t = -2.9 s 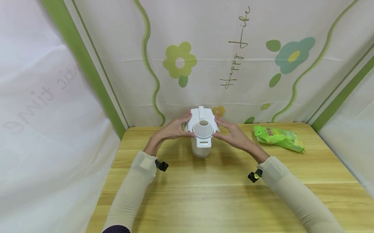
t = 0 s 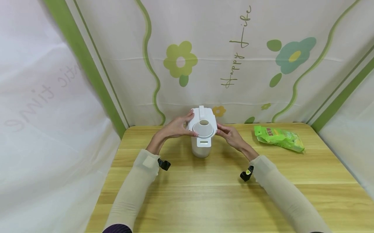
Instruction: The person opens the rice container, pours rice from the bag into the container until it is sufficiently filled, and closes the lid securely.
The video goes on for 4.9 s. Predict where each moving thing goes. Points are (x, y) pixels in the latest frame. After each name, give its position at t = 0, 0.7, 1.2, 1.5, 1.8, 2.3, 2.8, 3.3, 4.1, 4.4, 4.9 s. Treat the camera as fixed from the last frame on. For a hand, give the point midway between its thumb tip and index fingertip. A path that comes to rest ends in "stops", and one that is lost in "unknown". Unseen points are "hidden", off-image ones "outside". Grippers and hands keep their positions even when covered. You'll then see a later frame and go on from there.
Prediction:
left hand: (196, 124) (201, 123) (205, 126) (205, 126) (203, 125) (198, 124) (192, 123) stops
right hand: (215, 127) (211, 110) (202, 108) (201, 109) (202, 109) (208, 110) (215, 116) (220, 123) (223, 122) (226, 123) (227, 122)

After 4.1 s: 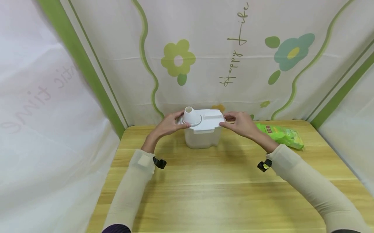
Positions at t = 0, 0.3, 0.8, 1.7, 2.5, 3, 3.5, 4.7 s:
right hand: (222, 121) (225, 121) (226, 121) (223, 122) (223, 115) (217, 119) (217, 122) (213, 134)

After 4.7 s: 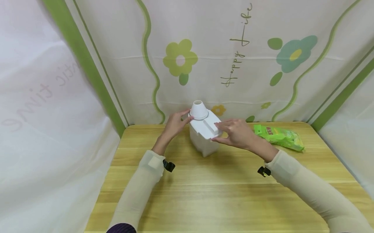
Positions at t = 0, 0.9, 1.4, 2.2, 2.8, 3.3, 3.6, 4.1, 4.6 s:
left hand: (192, 113) (199, 123) (197, 121) (197, 119) (198, 123) stops
right hand: (214, 134) (216, 129) (214, 131) (210, 132) (220, 123) (223, 122) (221, 123) (219, 124) (218, 125)

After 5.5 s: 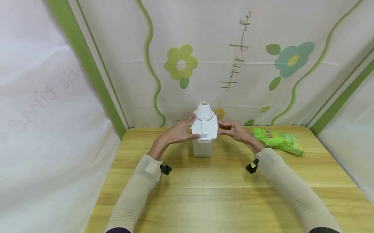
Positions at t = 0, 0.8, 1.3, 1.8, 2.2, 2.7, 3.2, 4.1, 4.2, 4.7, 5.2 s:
left hand: (198, 126) (198, 126) (198, 125) (205, 123) (206, 123) (204, 124) (196, 125) (189, 119) (190, 118) (189, 118) (192, 120)
right hand: (217, 128) (217, 126) (218, 122) (211, 111) (203, 110) (205, 110) (210, 112) (219, 127) (219, 127) (221, 126) (225, 126)

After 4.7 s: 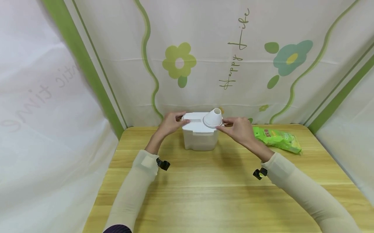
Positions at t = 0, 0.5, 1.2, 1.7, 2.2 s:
left hand: (188, 117) (191, 119) (193, 123) stops

